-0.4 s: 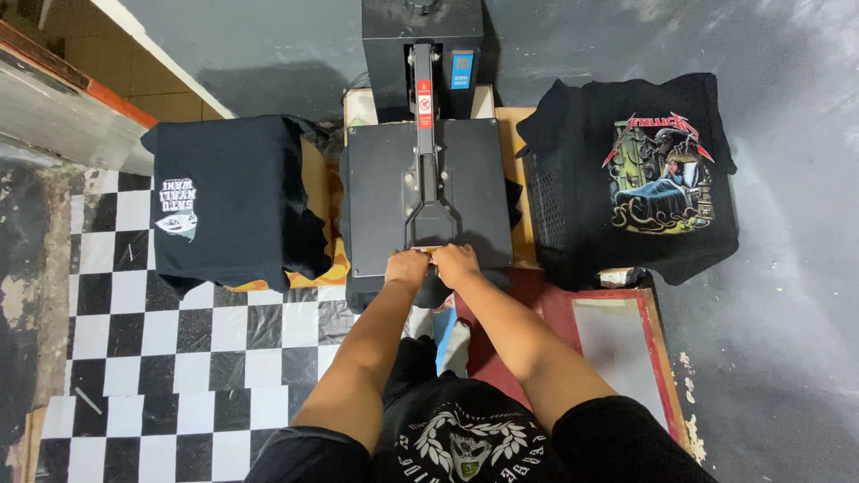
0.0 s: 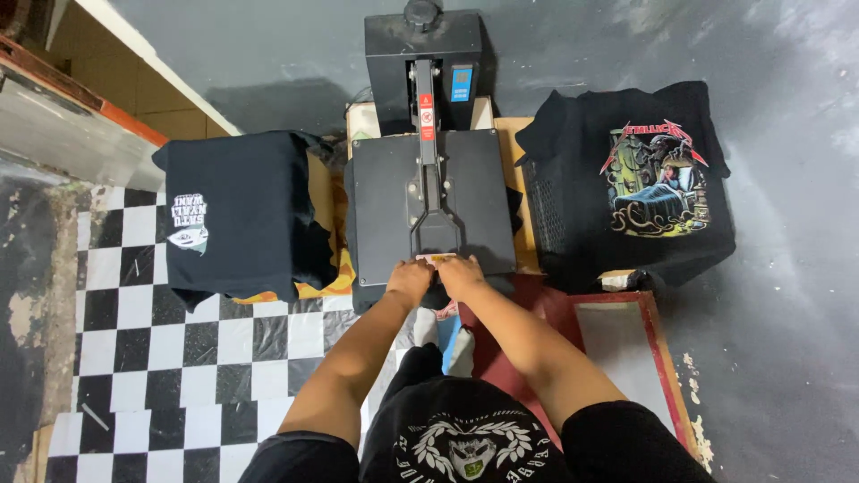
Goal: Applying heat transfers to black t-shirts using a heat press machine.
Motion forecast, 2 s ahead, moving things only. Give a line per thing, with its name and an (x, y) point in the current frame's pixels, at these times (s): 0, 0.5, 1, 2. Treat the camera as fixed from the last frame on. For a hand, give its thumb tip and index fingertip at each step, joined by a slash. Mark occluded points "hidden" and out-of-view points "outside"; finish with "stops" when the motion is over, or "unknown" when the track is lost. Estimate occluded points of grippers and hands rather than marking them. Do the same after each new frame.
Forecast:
left hand: (424, 278)/(427, 272) (423, 285)/(425, 275) (423, 302)/(423, 287) (414, 81)/(398, 58)
right hand: (448, 276)/(437, 266) (443, 281)/(435, 269) (448, 296)/(442, 280) (473, 84)/(481, 57)

